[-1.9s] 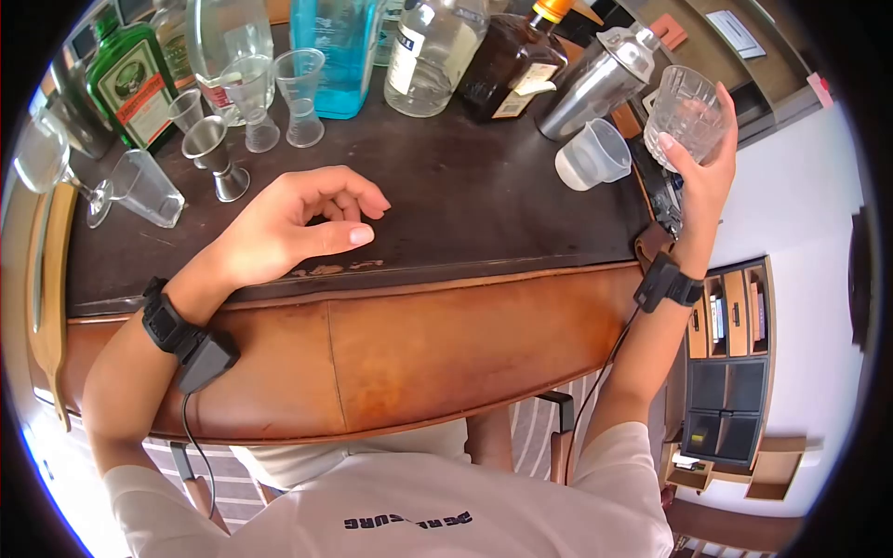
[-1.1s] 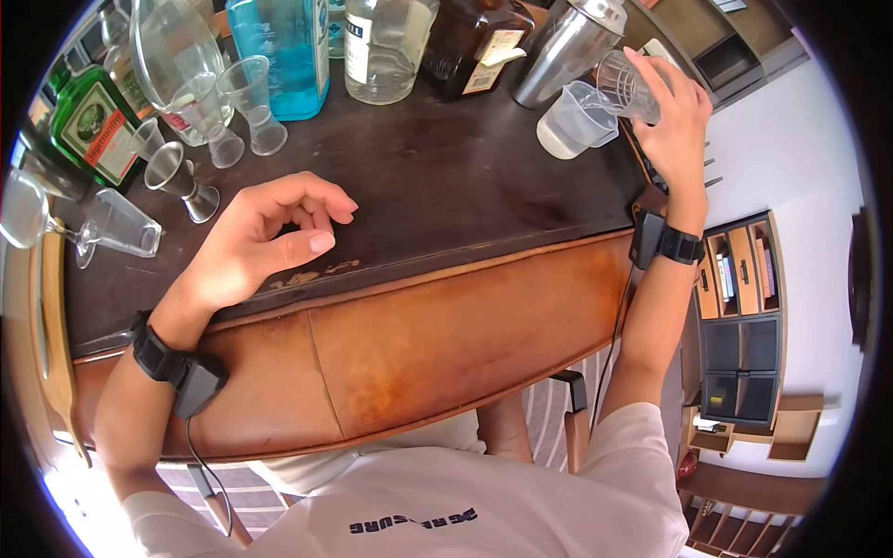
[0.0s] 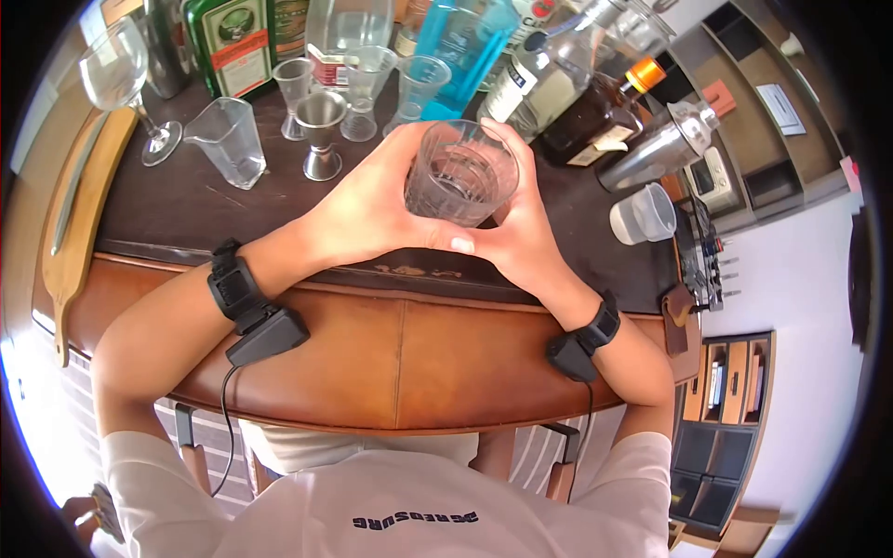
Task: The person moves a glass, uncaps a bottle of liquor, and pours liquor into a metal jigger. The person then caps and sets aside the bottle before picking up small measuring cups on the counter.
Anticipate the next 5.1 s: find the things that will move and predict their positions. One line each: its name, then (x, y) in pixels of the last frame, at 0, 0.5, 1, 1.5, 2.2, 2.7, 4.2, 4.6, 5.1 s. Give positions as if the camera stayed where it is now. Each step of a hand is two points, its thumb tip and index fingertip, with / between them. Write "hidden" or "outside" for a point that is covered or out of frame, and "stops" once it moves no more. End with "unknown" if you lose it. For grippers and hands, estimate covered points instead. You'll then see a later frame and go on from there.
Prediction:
cut-glass tumbler: (459, 174) (481, 177) (460, 165) (447, 162) (460, 158) stops
square brown liquor bottle: (594, 121) (594, 121) (594, 121) (594, 121) (616, 228) (518, 280) (507, 289) (492, 278) (474, 248)
orange bottle cap: (646, 73) (646, 73) (646, 73) (646, 73) (721, 103) (636, 194) (694, 139) hidden hidden
left hand: (466, 248)/(454, 138) (454, 211)/(440, 111) (457, 240)/(434, 90) (449, 229)/(448, 107) (480, 338)/(468, 229) (481, 383)/(483, 209) (460, 383)/(480, 216) (454, 386)/(476, 202) (458, 366)/(449, 183)
right hand: (437, 240)/(485, 118) (521, 193)/(503, 142) (586, 132)/(643, 99) (581, 119)/(629, 91) (657, 275)/(716, 186) (730, 189)/(643, 77) (683, 160)/(705, 139) (534, 200)/(561, 184) (655, 274)/(619, 113)

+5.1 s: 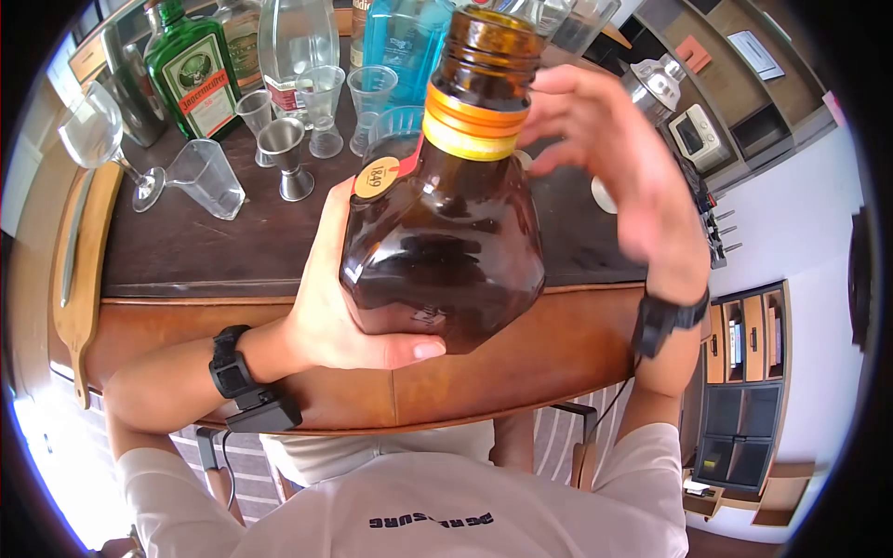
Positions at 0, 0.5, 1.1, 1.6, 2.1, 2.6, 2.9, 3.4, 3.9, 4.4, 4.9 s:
cut-glass tumbler: (396, 130) (396, 130) (402, 178) (409, 194) (429, 167) stops
square brown liquor bottle: (444, 240) (541, 215) (544, 125) (534, 131) (568, 130) (573, 173) (568, 187) (559, 177) (543, 160) (542, 172) (536, 177)
metal jigger: (287, 159) (287, 159) (287, 159) (287, 159) (287, 159) (287, 159) (294, 165) (306, 175) (414, 237) stops
left hand: (434, 355)/(404, 182) (393, 239)/(349, 147) (418, 215)/(381, 132) (427, 246)/(399, 149) (411, 202)/(395, 141) (383, 197)/(361, 171) (323, 151)/(292, 114) (312, 163)/(294, 127) (420, 280)/(434, 242) (414, 272)/(416, 239) (414, 281)/(419, 246)
right hand: (601, 232)/(548, 79) (576, 380)/(608, 13) (549, 161)/(517, 64) (542, 172)/(508, 81) (569, 172)/(561, 46) (566, 249)/(573, 69) (566, 266)/(559, 92) (560, 247)/(544, 83) (570, 212)/(513, 111) (573, 220)/(493, 146) (564, 207)/(488, 160)

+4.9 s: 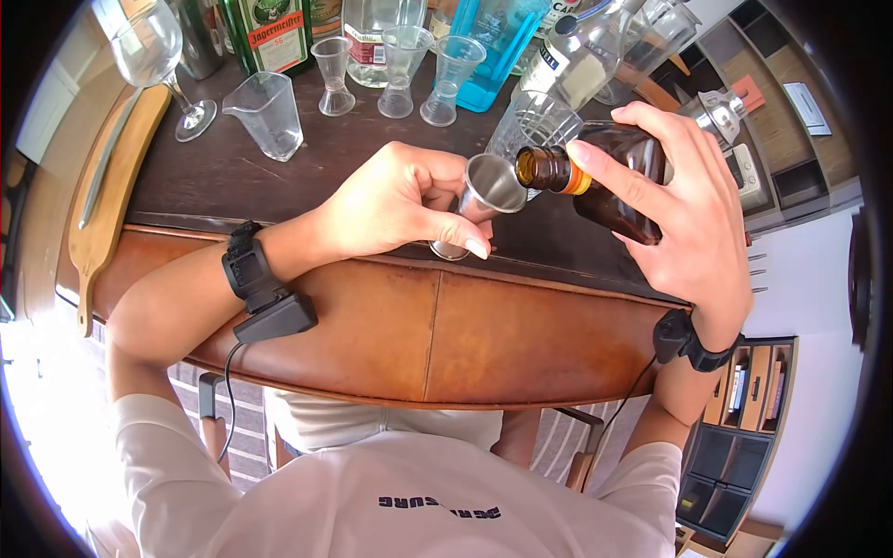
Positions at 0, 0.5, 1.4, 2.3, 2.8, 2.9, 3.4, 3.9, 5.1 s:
square brown liquor bottle: (617, 176) (617, 174) (621, 171) (622, 157) (627, 150) stops
left hand: (482, 253)/(490, 220) (481, 257)/(491, 224) (476, 258)/(485, 225) (474, 258)/(478, 231) (479, 261)/(484, 232) (477, 260)/(482, 232) (474, 260)/(477, 234) (474, 258)/(478, 230) (471, 247)/(485, 209)
right hand: (633, 211)/(583, 148) (650, 203)/(579, 153) (656, 200)/(582, 158) (650, 190)/(575, 162) (643, 190)/(575, 162) stops

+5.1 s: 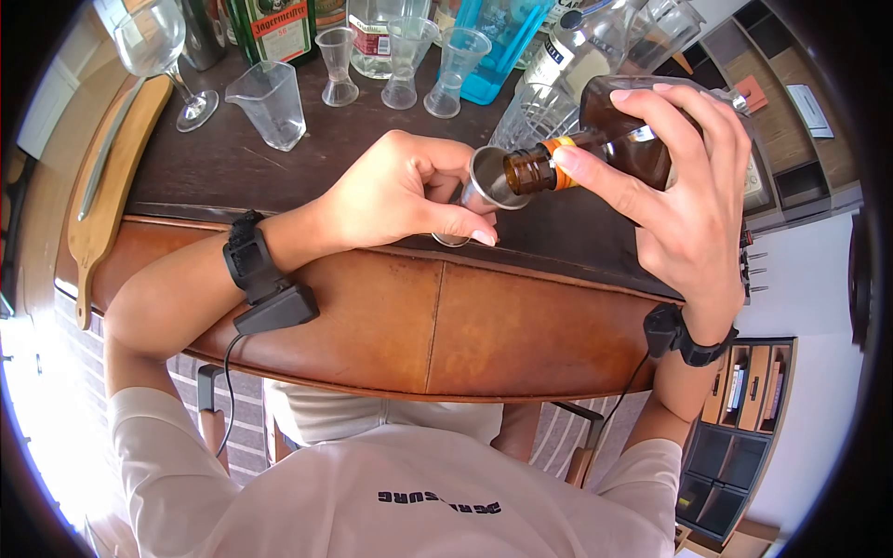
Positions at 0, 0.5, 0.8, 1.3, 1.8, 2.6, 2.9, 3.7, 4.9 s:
square brown liquor bottle: (631, 137) (715, 173) (611, 224) (546, 203) (518, 199) (521, 199) (524, 203) (521, 201) (509, 225)
orange bottle cap: hidden (587, 160) (587, 160) (587, 160) (587, 160) (740, 66) (656, 82) (625, 98) (638, 122)
metal jigger: (481, 194) (461, 148) (429, 119) (444, 101) stops
left hand: (475, 238)/(489, 199) (451, 184)/(454, 151) (441, 149)/(429, 126) (427, 150)/(399, 141) (475, 302)/(465, 125) (470, 299)/(470, 126) (474, 302)/(476, 121) (475, 300)/(479, 127) (463, 301)/(496, 142)
right hand: (643, 178)/(580, 150) (669, 234)/(762, 92) (597, 335)/(641, 95) (510, 297)/(574, 112) (647, 176)/(638, 107) (817, 119)/(738, 25) (715, 93)/(686, 36) (687, 134)/(660, 23) (715, 171)/(556, 62)

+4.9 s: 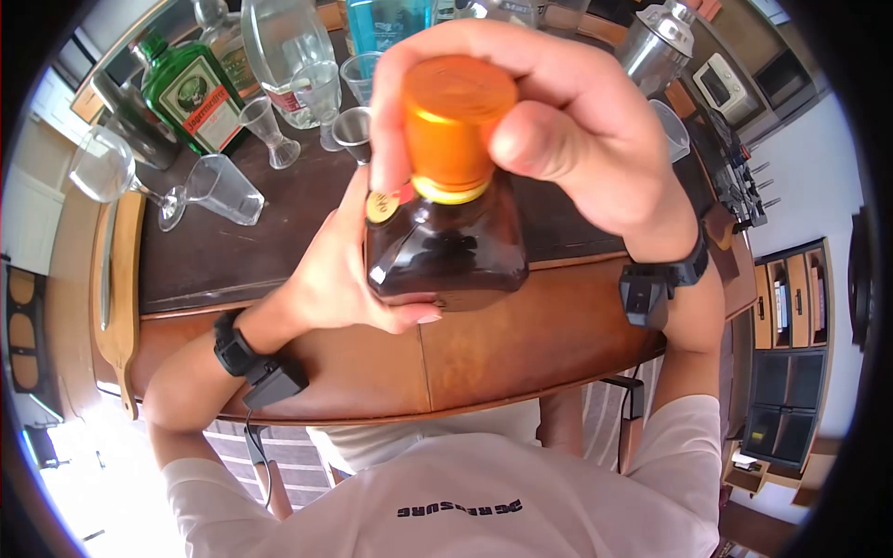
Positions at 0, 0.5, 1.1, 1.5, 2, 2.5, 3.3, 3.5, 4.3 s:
cut-glass tumbler: (467, 133) (467, 133) (467, 133) (467, 133) (466, 141) (533, 122) (533, 122) (533, 122) hidden
square brown liquor bottle: (446, 240) (564, 211) (578, 66) (567, 61) (533, 48) stops
orange bottle cap: (456, 114) (549, 44) outside outside outside stops
metal jigger: (354, 134) (354, 134) (354, 134) (354, 134) (374, 140) (396, 130) (438, 145) (461, 112) (459, 112)
clear plastic jigger: (363, 78) (363, 78) (363, 78) (363, 78) (363, 78) (363, 78) (376, 147) (381, 173) (392, 189)
left hand: (429, 323)/(415, 160) (411, 355)/(414, 174) (353, 183)/(331, 187) (374, 194)/(323, 131) (387, 184)/(367, 149) (377, 176)/(351, 121) (386, 176)/(380, 160) (389, 206)/(390, 187) (401, 228)/(402, 202)
right hand: (526, 143)/(365, 92) (497, 137)/(483, 67) (582, 5)/(608, 10) outside (469, 142)/(442, 91) (457, 102)/(475, 66) (428, 175)/(420, 160) (450, 141)/(443, 121) (495, 106)/(431, 85)

